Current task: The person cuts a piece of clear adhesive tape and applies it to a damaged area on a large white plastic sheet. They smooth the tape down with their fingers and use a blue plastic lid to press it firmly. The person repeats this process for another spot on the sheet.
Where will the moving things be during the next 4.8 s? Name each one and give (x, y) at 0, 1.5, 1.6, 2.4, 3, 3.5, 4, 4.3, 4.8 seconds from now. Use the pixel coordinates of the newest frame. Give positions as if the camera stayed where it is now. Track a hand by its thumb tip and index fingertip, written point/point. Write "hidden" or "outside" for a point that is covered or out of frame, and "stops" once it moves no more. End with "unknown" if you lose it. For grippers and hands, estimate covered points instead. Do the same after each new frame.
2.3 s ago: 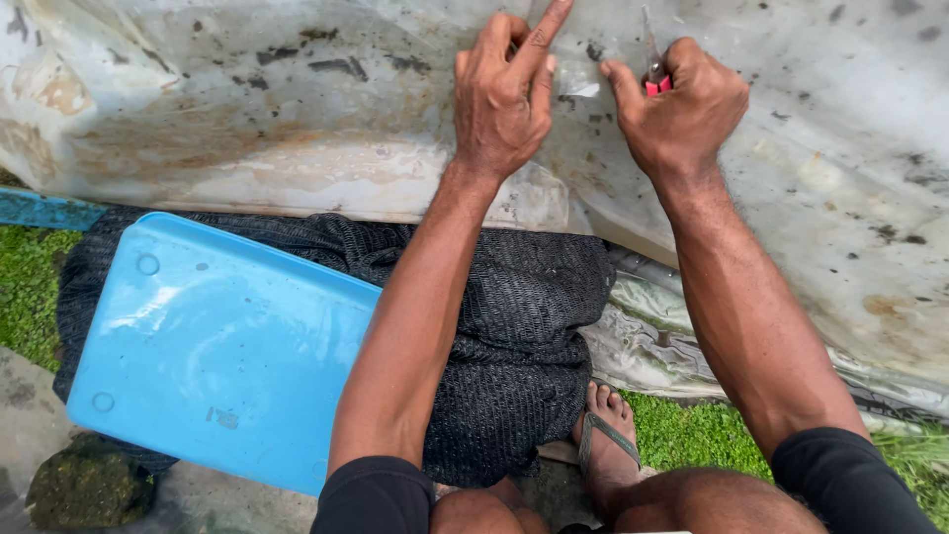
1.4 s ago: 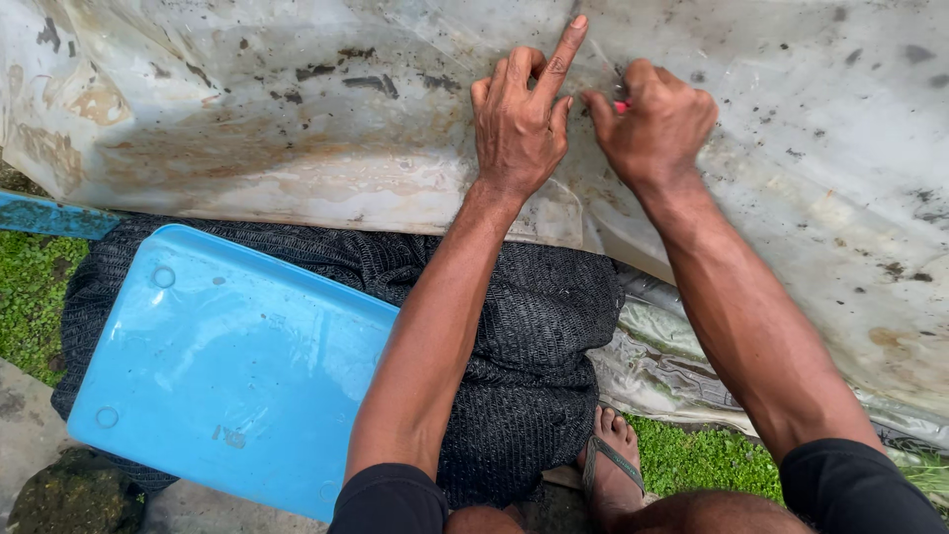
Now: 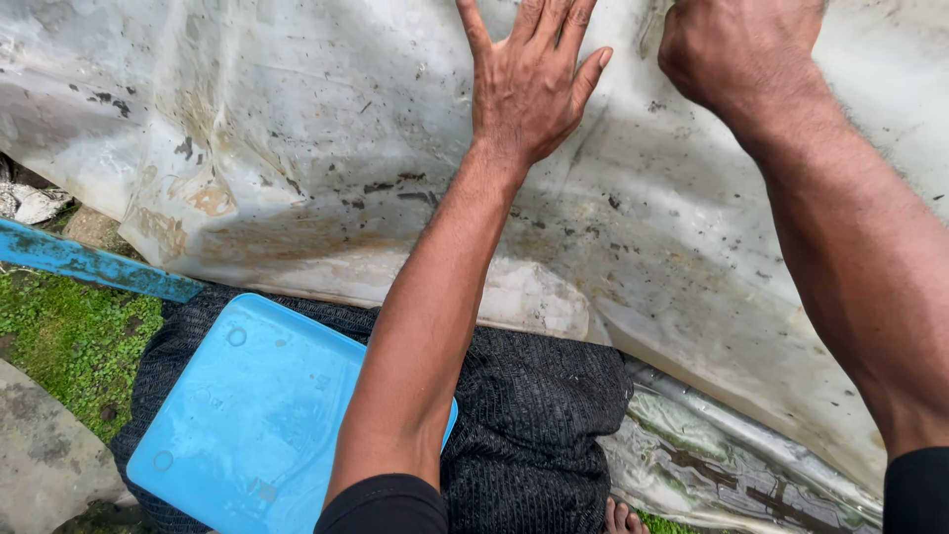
left hand: (604, 42)/outside outside outside outside outside (509, 1)/outside (504, 21)/outside (494, 20)/outside (513, 38)/outside
right hand: (701, 2)/(695, 17) outside outside outside outside (709, 11)/outside outside outside (759, 18)/outside

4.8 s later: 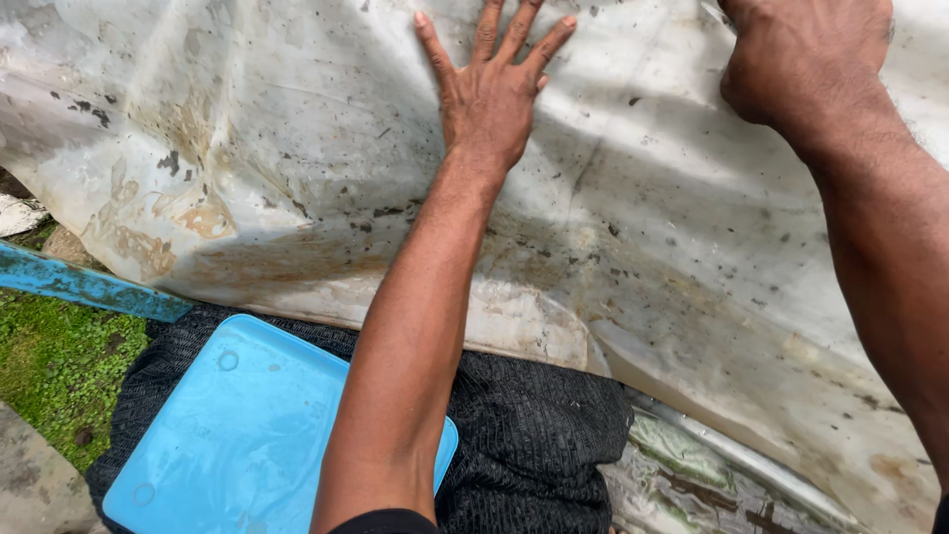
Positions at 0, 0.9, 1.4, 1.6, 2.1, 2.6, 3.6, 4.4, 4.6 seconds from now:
red-handled scissors: hidden (726, 512) outside outside (661, 501) (641, 443) (573, 410) (573, 524) outside
blue plastic lid: (274, 439) (274, 439) (274, 439) (274, 439) (274, 439) (251, 460) (264, 508) outside (510, 475)
large white plastic sheet: (537, 185) (537, 185) (537, 185) (537, 185) (537, 185) (537, 185) (573, 373) (619, 459) (618, 483)
left hand: (530, 67)/(571, 16) outside/(557, 490) outside outside outside outside outside outside outside/(522, 509)
right hand: (777, 58)/(735, 8) (699, 517)/outside outside outside (635, 508)/(644, 497) (653, 446)/(662, 444) (577, 419)/(595, 404) (621, 486)/(638, 505) outside

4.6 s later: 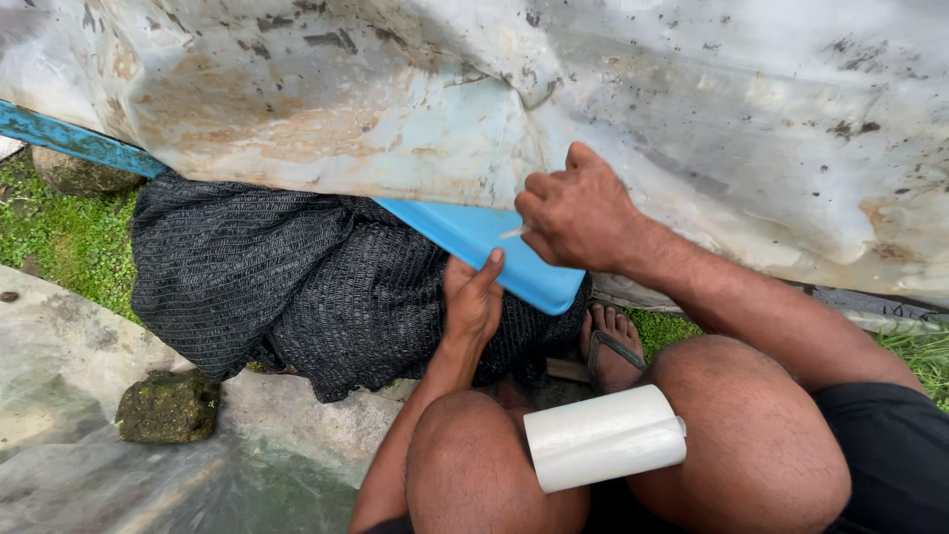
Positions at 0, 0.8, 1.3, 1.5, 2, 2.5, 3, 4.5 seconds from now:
red-handled scissors: (519, 233) (512, 262) (558, 203) (591, 135) (603, 169) (582, 164) (578, 170) (658, 134)
blue plastic lid: (482, 215) (580, 85) (614, 77) (620, 69) (629, 66) stops
large white plastic sheet: (512, 96) (515, 113) (513, 109) (513, 109) (510, 110) (514, 117) (511, 112) (534, 87)
left hand: (498, 253)/(489, 228) (538, 181)/(552, 159) (557, 171)/(566, 153) (579, 167)/(576, 153) (549, 214)/(566, 219) (551, 205)/(571, 238) (552, 211)/(567, 256) (569, 146)/(572, 19)
right hand: (530, 228)/(548, 218) (526, 263)/(529, 251) (544, 198)/(544, 177) (588, 130)/(609, 65) (596, 158)/(590, 114) (584, 143)/(571, 101) (587, 149)/(570, 112) (676, 133)/(654, 86)

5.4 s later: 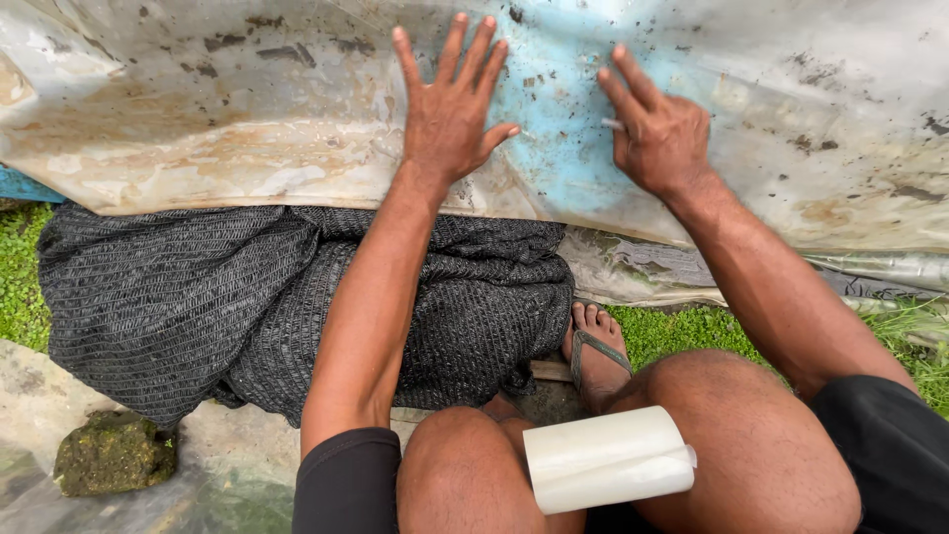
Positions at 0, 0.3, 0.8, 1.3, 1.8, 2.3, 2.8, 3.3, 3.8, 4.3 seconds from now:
red-handled scissors: (614, 125) (616, 100) (629, 127) (643, 125) (693, 189) (757, 272) (722, 290) (576, 351) (600, 352) (600, 352)
roll of clear tape: (608, 458) (608, 458) (608, 458) (608, 458) (608, 458) (585, 395) (555, 242) (551, 195) (570, 225) (562, 253)
left hand: (522, 134)/(507, 34) (534, 134)/(578, 40) (521, 100)/(602, 73) (507, 133)/(563, 87) (467, 298)/(442, 205) (561, 455)/(555, 239) (501, 255)/(487, 140) (523, 191)/(512, 168) (544, 211)/(537, 195) (551, 221)/(556, 211)
right hand: (631, 115)/(602, 72) (635, 103)/(617, 39) (642, 119)/(630, 58) (659, 121)/(645, 74) (704, 345)/(708, 363) (682, 322)/(691, 323) (667, 352)/(663, 357) (567, 368)/(565, 351) (652, 207)/(610, 187) (582, 236)/(563, 240)

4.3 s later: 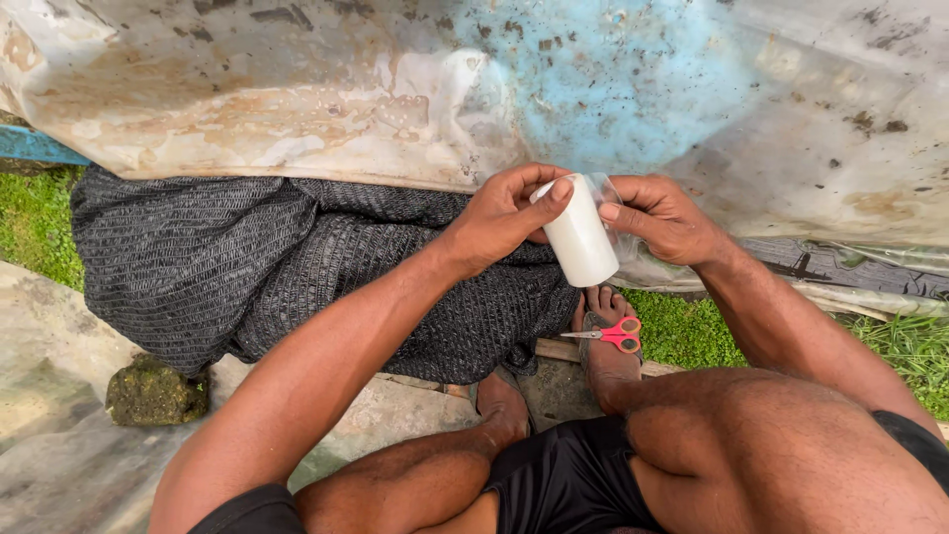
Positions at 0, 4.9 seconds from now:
roll of clear tape: (575, 231) (647, 72)
left hand: (567, 196)/(578, 183) (652, 44)/(605, 74)
right hand: (605, 211)/(585, 215) outside

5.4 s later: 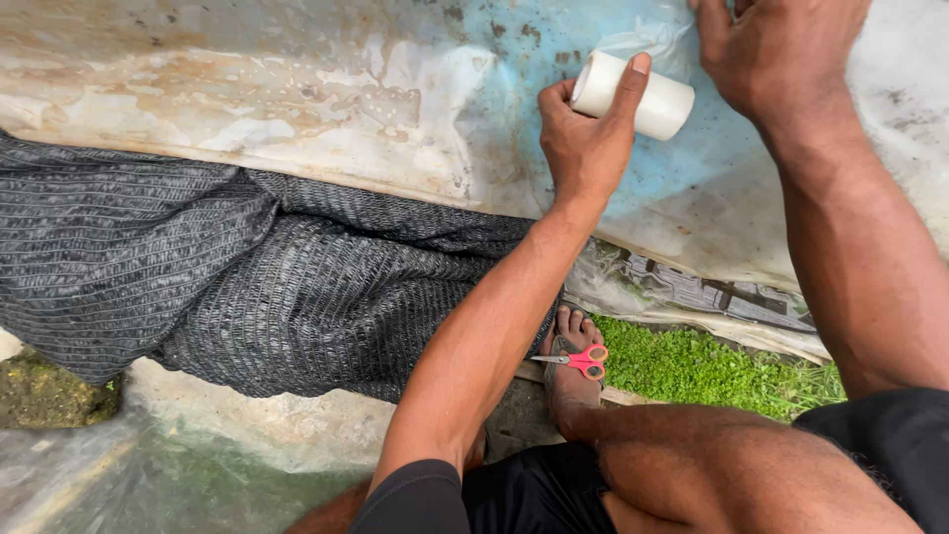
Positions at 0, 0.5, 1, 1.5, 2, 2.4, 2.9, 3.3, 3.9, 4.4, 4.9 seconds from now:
roll of clear tape: (633, 95) (635, 102) (641, 101) (619, 132) (631, 132) (625, 127) (627, 129) (624, 126) (622, 127) (617, 133) (614, 145)
left hand: (644, 67)/(585, 86) (648, 66)/(590, 91) (650, 95)/(602, 92) (623, 118)/(610, 121) (631, 108)/(598, 120) (635, 105)/(585, 119) (633, 106)/(585, 118) (630, 107)/(585, 117) (629, 104)/(581, 114) (619, 115)/(578, 116) (607, 134)/(579, 125)

